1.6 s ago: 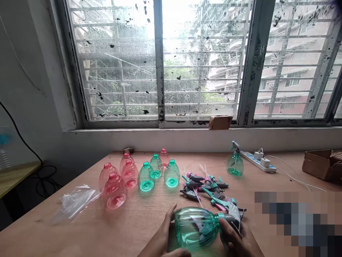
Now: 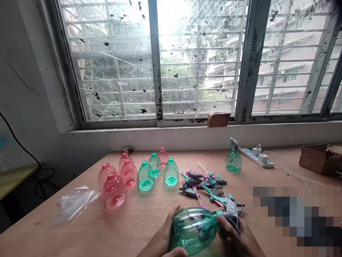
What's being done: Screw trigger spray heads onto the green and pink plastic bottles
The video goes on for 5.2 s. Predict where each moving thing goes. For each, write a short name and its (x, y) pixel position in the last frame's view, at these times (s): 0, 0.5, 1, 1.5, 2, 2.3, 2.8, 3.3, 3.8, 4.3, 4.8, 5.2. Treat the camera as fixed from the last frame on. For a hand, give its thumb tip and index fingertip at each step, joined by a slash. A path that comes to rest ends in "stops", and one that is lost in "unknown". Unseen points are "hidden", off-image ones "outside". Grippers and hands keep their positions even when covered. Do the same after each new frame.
left hand: (182, 255)/(179, 205) outside/(179, 205) outside/(175, 202) (180, 233)/(181, 208) outside/(178, 203) (179, 241)/(181, 206) (177, 229)/(178, 205) outside/(178, 204) outside/(177, 203) outside/(179, 204) (188, 252)/(181, 208) (188, 253)/(182, 208)
right hand: (218, 214)/(219, 226) (216, 215)/(219, 223) (216, 215)/(224, 229) (217, 216)/(226, 233) (219, 213)/(224, 229) (217, 214)/(223, 228) (216, 217)/(225, 230) (218, 215)/(225, 231) (219, 214)/(225, 231) (219, 213)/(224, 227) (220, 214)/(226, 230) (220, 214)/(228, 235)

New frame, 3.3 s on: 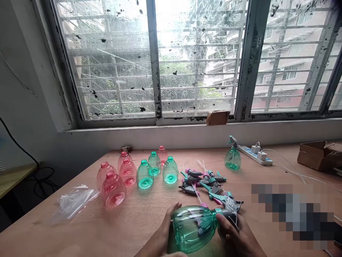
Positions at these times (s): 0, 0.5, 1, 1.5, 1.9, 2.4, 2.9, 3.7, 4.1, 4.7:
left hand: outside/(178, 202) outside/(176, 201) outside/(178, 202) (187, 249)/(180, 206) (187, 250)/(181, 206) outside/(181, 207) (185, 244)/(181, 206) (177, 228)/(184, 211) outside/(181, 207) (189, 256)/(182, 206)
right hand: (217, 212)/(223, 228) (217, 212)/(224, 228) (218, 211)/(223, 224) (219, 211)/(224, 227) (219, 212)/(227, 232) (221, 211)/(223, 223) (221, 214)/(223, 222) (221, 220)/(213, 217) (219, 215)/(224, 232) (218, 214)/(223, 231)

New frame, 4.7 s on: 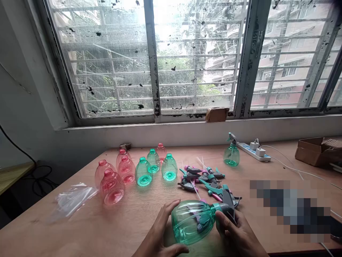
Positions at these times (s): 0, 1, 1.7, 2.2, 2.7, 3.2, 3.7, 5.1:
green plastic bottle: (193, 221) (193, 220) (190, 225) (191, 222) (192, 224) (193, 219) (200, 228) (245, 160)
teal and grey trigger spray head: (227, 204) (226, 204) (226, 210) (228, 208) (229, 209) (226, 202) (224, 194) (248, 144)
left hand: (187, 251)/(180, 202) (183, 240)/(174, 199) (178, 236)/(175, 202) (188, 256)/(176, 200) outside/(180, 204) (189, 249)/(180, 201) outside/(189, 211) (193, 256)/(196, 237)
right hand: (216, 210)/(221, 226) (215, 209)/(222, 226) (216, 216)/(210, 213) (215, 214)/(209, 215) (218, 213)/(219, 226) (214, 206)/(223, 228) (217, 217)/(211, 207) (251, 160)/(246, 144)

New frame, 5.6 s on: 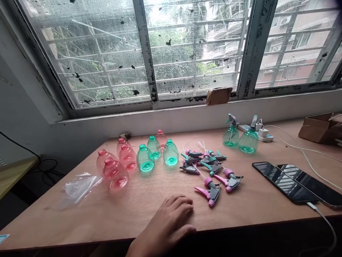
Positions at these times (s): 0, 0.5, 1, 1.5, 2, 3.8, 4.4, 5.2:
green plastic bottle: (170, 153) (170, 153) (167, 159) (172, 193) (174, 192) (180, 196) (188, 193) (192, 198)
teal and grey trigger spray head: (214, 167) (214, 167) (214, 167) hidden hidden (217, 158) (230, 176) (254, 170)
left hand: (197, 231)/(200, 213) (198, 234)/(199, 216) (187, 216)/(184, 196) (180, 200)/(164, 180) (180, 198)/(165, 179) (186, 216)/(173, 180) (184, 215)/(179, 187) (183, 219)/(180, 188)

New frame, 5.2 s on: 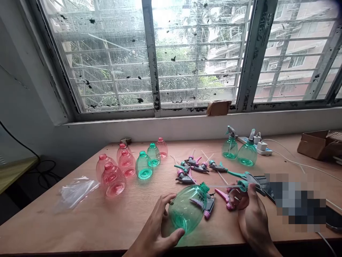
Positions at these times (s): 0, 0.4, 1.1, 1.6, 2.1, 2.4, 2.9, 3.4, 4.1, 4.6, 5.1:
green plastic bottle: (188, 208) (186, 205) (191, 212) (191, 213) stops
teal and grey trigger spray head: (250, 183) (253, 184) (228, 194) stops
left hand: (179, 231)/(177, 198) (176, 229)/(177, 196) (181, 238)/(178, 200) (179, 239)/(175, 193) (182, 243)/(174, 195) (177, 229)/(175, 196) (182, 245)/(175, 194) (182, 243)/(173, 191) (179, 230)/(176, 195) (176, 233)/(179, 197) (175, 231)/(177, 195)
right hand: (249, 183)/(235, 186) (248, 188)/(240, 192) (213, 201)/(213, 196) (213, 198)/(212, 195) (213, 199)/(209, 196) (213, 200)/(209, 196) (213, 202)/(211, 198) (213, 202)/(211, 198) (215, 201)/(212, 197) stops

